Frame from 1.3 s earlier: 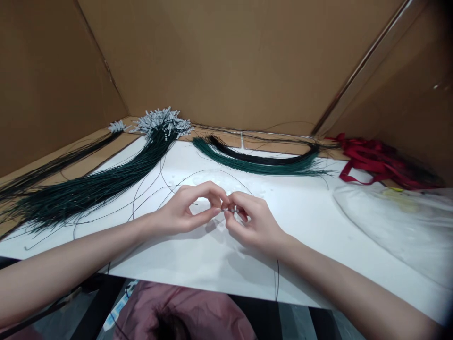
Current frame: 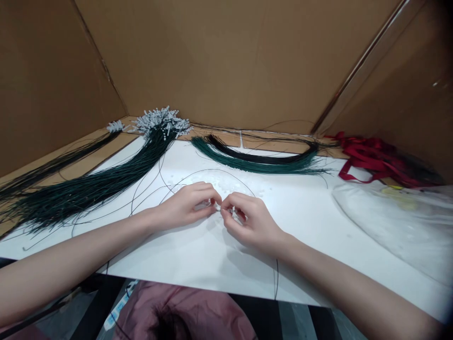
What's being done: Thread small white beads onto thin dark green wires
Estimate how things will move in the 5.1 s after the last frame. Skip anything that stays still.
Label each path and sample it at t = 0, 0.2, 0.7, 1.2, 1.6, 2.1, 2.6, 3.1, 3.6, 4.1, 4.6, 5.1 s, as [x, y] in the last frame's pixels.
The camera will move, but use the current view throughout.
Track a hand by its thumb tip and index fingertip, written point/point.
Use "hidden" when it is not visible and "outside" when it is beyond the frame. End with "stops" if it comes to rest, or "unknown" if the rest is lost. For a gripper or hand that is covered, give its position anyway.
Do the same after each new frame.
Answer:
left hand: [214, 207]/[220, 210] [213, 207]/[220, 211] [213, 198]/[219, 186] [207, 193]/[212, 196] [206, 191]/[215, 193] [216, 208]/[220, 196] [218, 213]/[222, 198] [219, 214]/[224, 199] [218, 213]/[225, 202] [215, 208]/[230, 206] [219, 213]/[228, 204] [220, 214]/[227, 201]

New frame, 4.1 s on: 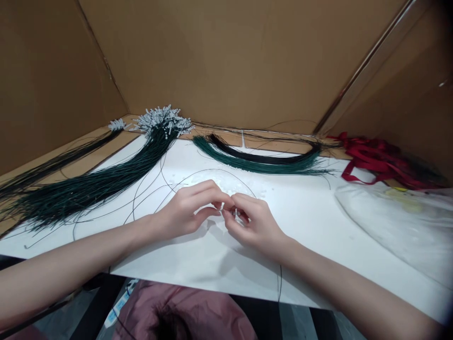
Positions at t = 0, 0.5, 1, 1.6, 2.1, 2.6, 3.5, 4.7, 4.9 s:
left hand: [217, 208]/[232, 207] [221, 213]/[230, 204] [222, 214]/[229, 201] [221, 213]/[228, 200] [222, 214]/[229, 201] [218, 209]/[227, 196] [215, 213]/[225, 207] [213, 194]/[212, 192] [214, 194]/[210, 194]

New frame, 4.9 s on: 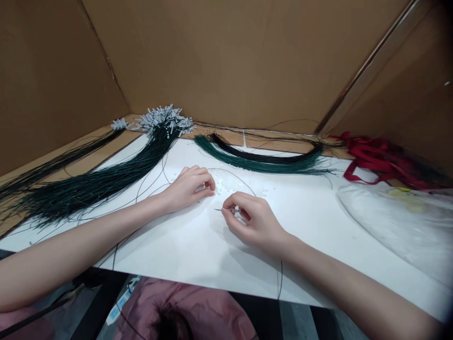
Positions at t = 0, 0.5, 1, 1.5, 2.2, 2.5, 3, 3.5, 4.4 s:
left hand: [215, 193]/[212, 193] [218, 201]/[217, 202] [217, 208]/[218, 201] [218, 211]/[219, 200] [219, 209]/[221, 200] [218, 211]/[222, 202] stops

